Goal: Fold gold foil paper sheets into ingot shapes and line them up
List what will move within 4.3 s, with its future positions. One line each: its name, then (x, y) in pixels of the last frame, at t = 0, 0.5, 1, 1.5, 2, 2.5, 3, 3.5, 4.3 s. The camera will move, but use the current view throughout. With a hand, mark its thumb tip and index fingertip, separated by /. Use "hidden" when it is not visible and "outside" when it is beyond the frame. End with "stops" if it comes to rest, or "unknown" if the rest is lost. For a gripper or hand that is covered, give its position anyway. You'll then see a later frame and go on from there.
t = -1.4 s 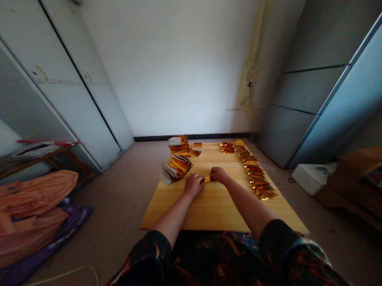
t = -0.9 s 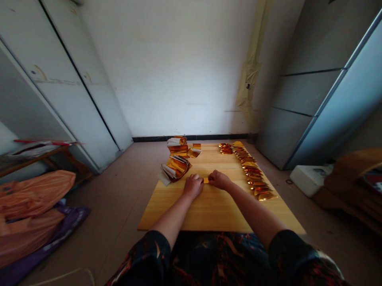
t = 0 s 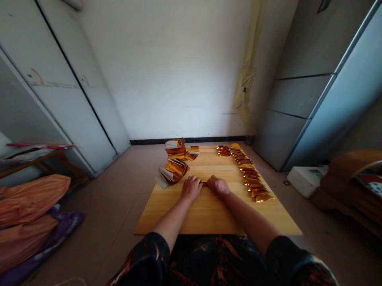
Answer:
gold foil paper ingot: (204, 184) (204, 181) (206, 182) (205, 180) (204, 177) (206, 174) (221, 159) (225, 156) (225, 154)
left hand: (201, 183)/(201, 183) (202, 184)/(204, 177) (201, 185)/(204, 177) (202, 184)/(203, 175) (203, 181)/(201, 172) (205, 179)/(200, 168) (202, 179)/(202, 170) (204, 181)/(207, 175) (204, 182)/(207, 177)
right hand: (208, 183)/(210, 186) (209, 182)/(209, 184) (210, 181)/(210, 183) (210, 181)/(208, 181) (211, 181)/(210, 178) (214, 177)/(213, 175) (229, 163)/(226, 163) (234, 159)/(232, 159) (233, 156)/(232, 157)

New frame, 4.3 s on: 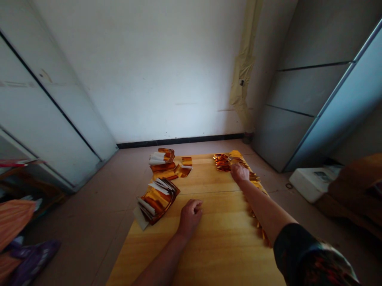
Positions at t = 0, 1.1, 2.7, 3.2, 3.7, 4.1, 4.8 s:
gold foil paper sheet: hidden hidden (165, 191) (197, 185) (197, 202) (198, 213) (199, 222)
left hand: (198, 212)/(203, 204) (199, 212)/(204, 206) (195, 212)/(200, 208) (178, 210)/(182, 202) (194, 217)/(194, 203) (198, 228)/(196, 225) (184, 234)/(194, 217)
right hand: (233, 169)/(232, 169) (225, 177)/(225, 178) (172, 189)/(173, 191) (209, 185)/(210, 189) (210, 202)/(211, 205) (207, 204)/(209, 204) (206, 238)/(204, 239)

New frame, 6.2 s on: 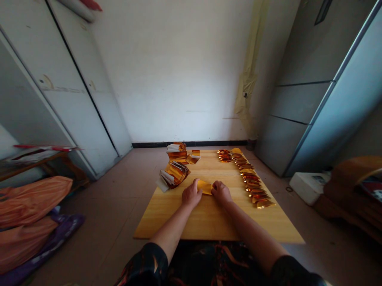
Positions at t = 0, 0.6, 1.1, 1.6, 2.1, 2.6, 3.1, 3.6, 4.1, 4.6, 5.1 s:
left hand: (200, 189)/(199, 180) (198, 190)/(202, 186) (199, 189)/(201, 189) (199, 189)/(199, 189) (200, 190)/(201, 187) (198, 192)/(200, 186) (197, 193)/(201, 186) (201, 196)/(200, 187) (204, 199)/(201, 190) (203, 193)/(202, 191) (198, 187)/(199, 189)
right hand: (214, 190)/(213, 189) (211, 188)/(214, 181) (214, 190)/(213, 188) (213, 189)/(213, 192) (214, 190)/(213, 193) (211, 189)/(213, 190) (209, 192)/(213, 189) (216, 193)/(212, 191) (215, 194)/(214, 192) (212, 197)/(213, 190) (212, 185)/(211, 182)

